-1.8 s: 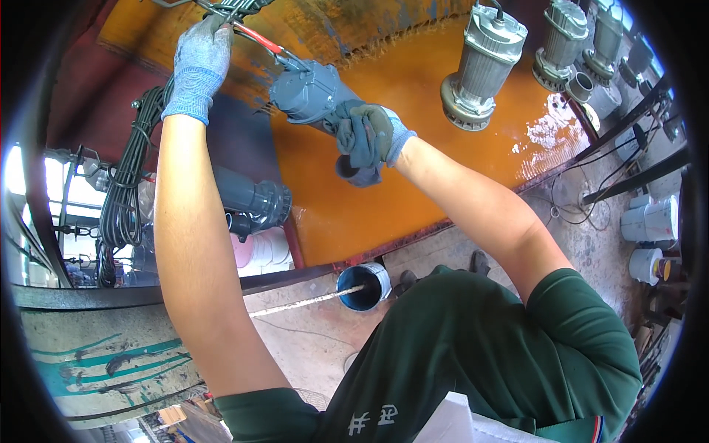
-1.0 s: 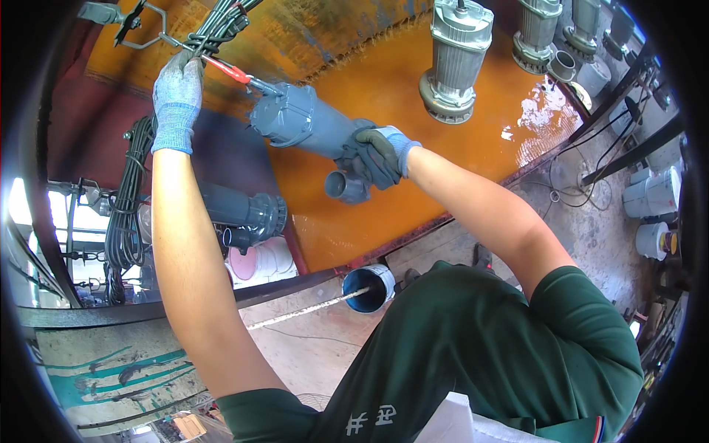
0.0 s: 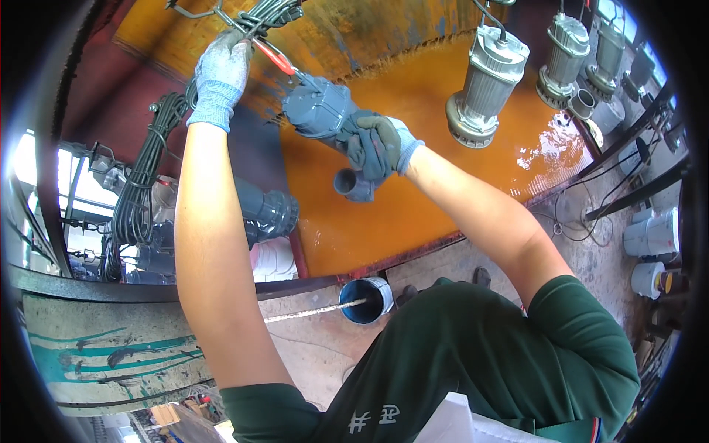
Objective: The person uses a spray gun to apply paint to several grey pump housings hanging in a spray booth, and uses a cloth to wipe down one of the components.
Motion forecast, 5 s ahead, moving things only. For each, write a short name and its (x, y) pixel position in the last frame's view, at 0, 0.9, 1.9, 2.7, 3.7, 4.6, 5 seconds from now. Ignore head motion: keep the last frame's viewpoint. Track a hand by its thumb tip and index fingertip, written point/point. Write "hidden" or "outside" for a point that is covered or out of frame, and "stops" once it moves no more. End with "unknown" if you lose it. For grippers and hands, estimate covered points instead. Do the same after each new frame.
dark grey cloth: (368, 144) (392, 162) (370, 145) (421, 130) (387, 157) (394, 162) (388, 162)
blue-grey pump with cable: (330, 122) (338, 133) (326, 130) (348, 131) (340, 131) (336, 134) (340, 127)
right hand: (360, 118)/(353, 130) (382, 140)/(372, 152) (355, 124)/(351, 130) (420, 102)/(398, 104) (365, 136)/(359, 143) (379, 141)/(371, 144) (370, 144)/(366, 151)

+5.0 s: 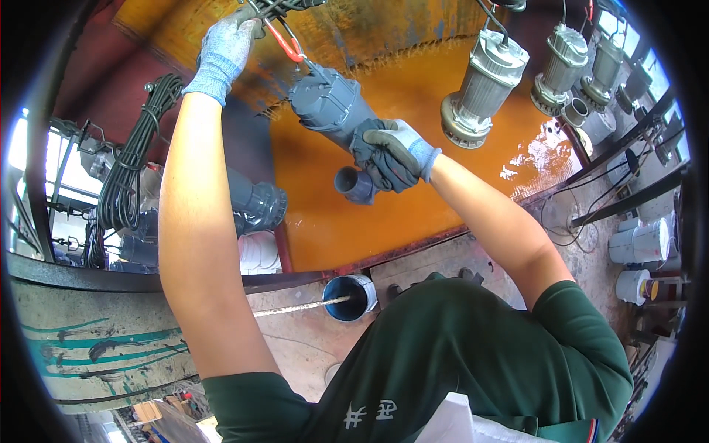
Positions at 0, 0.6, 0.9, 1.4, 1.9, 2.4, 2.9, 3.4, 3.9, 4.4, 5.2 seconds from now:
dark grey cloth: (383, 157) (411, 87) (404, 144) (385, 138) (396, 138) (339, 224) (384, 116) (364, 190) (439, 202) (507, 300) (517, 251)
blue-grey pump with cable: (338, 120) (343, 126) (339, 129) (343, 127) (347, 124) (349, 122) (344, 123) (348, 124) (343, 121) (307, 132) (307, 131)
left hand: (254, 25)/(256, 24) (248, 27)/(254, 29) (251, 23)/(255, 21) (254, 22)/(259, 25) (257, 17)/(264, 18) (258, 23)/(268, 25) (256, 22)/(264, 18) (252, 21)/(252, 23) (243, 24)/(242, 22) (196, 46)/(191, 40) (183, 63)/(181, 48)
right hand: (367, 138)/(362, 144) (400, 62)/(387, 70) (383, 123)/(376, 130) (354, 138)/(363, 140) (370, 134)/(374, 132) (348, 233)/(349, 221) (366, 112)/(370, 107) (369, 209)/(369, 206) (472, 199)/(450, 177) (533, 283)/(529, 280) (567, 274)/(567, 273)

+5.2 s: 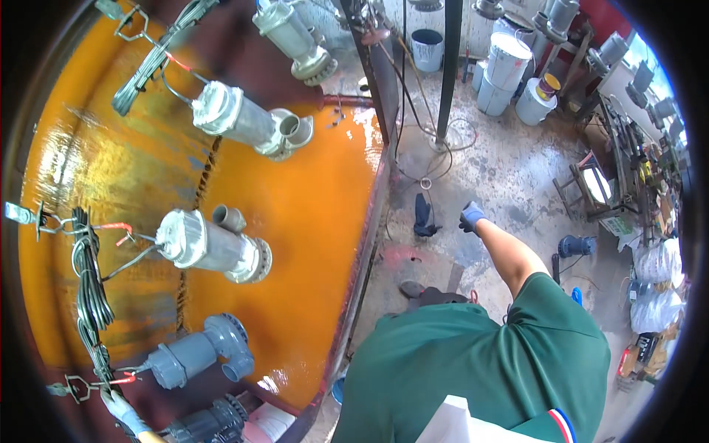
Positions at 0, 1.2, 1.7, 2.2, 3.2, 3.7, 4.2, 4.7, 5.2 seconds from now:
metal spray gun: hidden (400, 20) (412, 159) (322, 368) (274, 378) (288, 393) (283, 420) (316, 375) (345, 349)
left hand: (111, 393)/(101, 385) (416, 400)/(413, 400) (374, 379)/(377, 377) (386, 408)/(387, 406) (389, 416)/(392, 414) (394, 416)/(398, 413) (391, 419)/(393, 416) (345, 418)/(337, 416) (115, 401)/(102, 399)
right hand: (460, 212)/(460, 209) (405, 6)/(408, 7) (413, 153)/(402, 153) (330, 369)/(319, 361) (284, 391)/(274, 377) (299, 403)/(288, 387) (299, 429)/(290, 419) (324, 384)/(319, 373) (354, 358)/(352, 349)

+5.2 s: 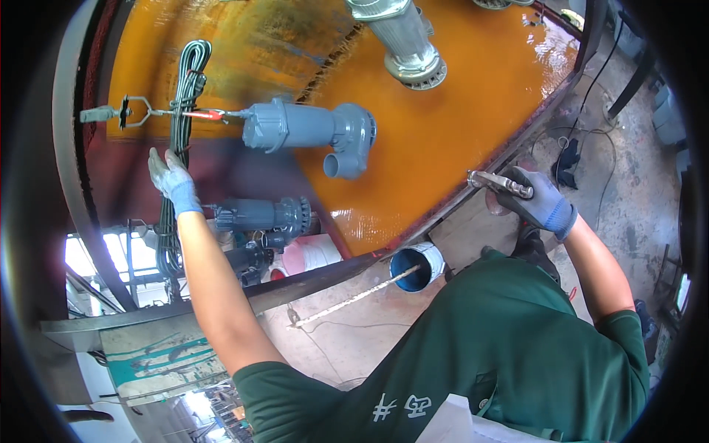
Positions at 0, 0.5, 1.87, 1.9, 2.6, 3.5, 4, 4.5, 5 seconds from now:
metal spray gun: (498, 185) (473, 120) (456, 178) (457, 170) (548, 184) (537, 97) (519, 120) (527, 83) (533, 94)
blue-grey pump with cable: (308, 127) (298, 145) (308, 126) (307, 128) (312, 133) stops
silver pump with cable: (401, 35) (401, 35) (401, 35) (401, 35) (401, 35) (397, 32) (377, 44) (367, 43) (368, 32)
left hand: (170, 152)/(155, 148) (169, 147)/(168, 134) (168, 150)/(176, 155) (169, 152)/(176, 156) (220, 138)/(195, 127) (378, 2)/outside (335, 42)/(327, 26) (306, 28)/(296, 26) (312, 3)/(300, 9)
right hand: (502, 200)/(504, 191) (476, 141)/(474, 126) (453, 205)/(454, 190) (454, 191)/(456, 179) (549, 194)/(543, 180) (541, 114)/(543, 111) (526, 127)/(525, 125) (528, 96)/(530, 97) (539, 101)/(539, 103)

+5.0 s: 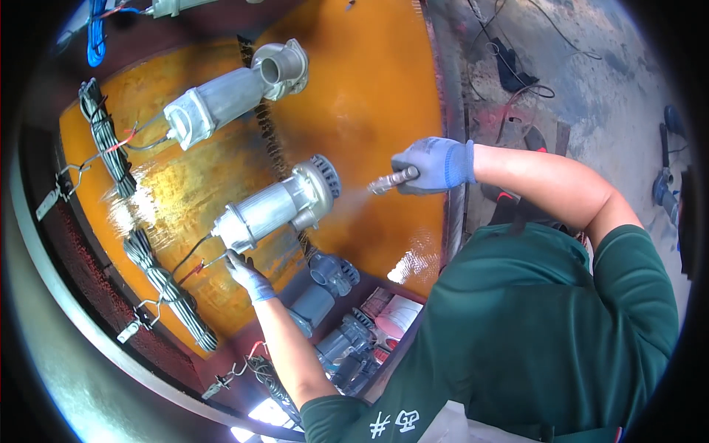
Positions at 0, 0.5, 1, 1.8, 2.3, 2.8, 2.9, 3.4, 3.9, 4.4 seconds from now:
metal spray gun: (393, 181) (401, 158) (434, 184) (450, 165) (434, 156) (403, 157) (402, 146) (412, 172) (409, 165) (423, 169)
silver pump with cable: (273, 208) (269, 214) (259, 213) (264, 215) (260, 222) (265, 226) (267, 231) (287, 230) (277, 226) (259, 221)
left hand: (227, 250)/(227, 248) (214, 232)/(220, 221) (227, 229)/(214, 218) (230, 225)/(217, 216) (223, 240)/(208, 229) (201, 266)/(211, 246) (204, 268)/(218, 248) (242, 263)/(221, 265) (238, 275)/(227, 275) (209, 266)/(209, 263)
right hand: (402, 186)/(408, 173) (407, 174)/(414, 174) (438, 188)/(437, 188) (456, 170)/(456, 170) (443, 164)/(447, 160) (405, 162)/(410, 164) (404, 160)/(408, 163) (421, 182)/(420, 182) (414, 174)/(417, 175) (426, 181)/(428, 180)

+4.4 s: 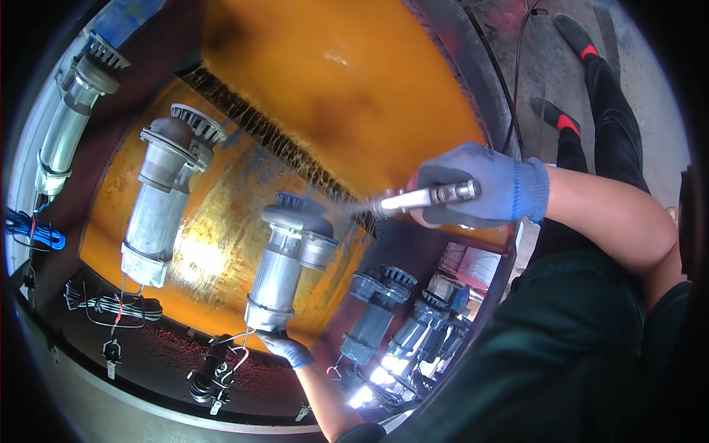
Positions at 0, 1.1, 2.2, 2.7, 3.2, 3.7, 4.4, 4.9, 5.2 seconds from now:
metal spray gun: (423, 199) (351, 391) (329, 381) (303, 361) (334, 334) (272, 347) (299, 357) (245, 390) (282, 389)
silver pump with cable: (282, 266) (269, 319) (273, 372) (271, 389) (271, 386) (275, 341) (281, 302) (277, 345) (277, 345)
left hand: (254, 332)/(256, 322) (274, 327)/(266, 318) (251, 397)/(241, 400) (248, 411)/(239, 407) (265, 398)/(265, 392) (267, 380)/(270, 374) (257, 364)/(257, 357) (403, 314)/(396, 305) (509, 261)/(510, 252)
right hand: (430, 229)/(437, 212) (378, 401)/(365, 397) (336, 393)/(330, 380) (324, 371)/(311, 361) (341, 339)/(329, 330) (293, 359)/(276, 344) (327, 379)/(321, 355) (259, 406)/(252, 395) (282, 399)/(269, 386)

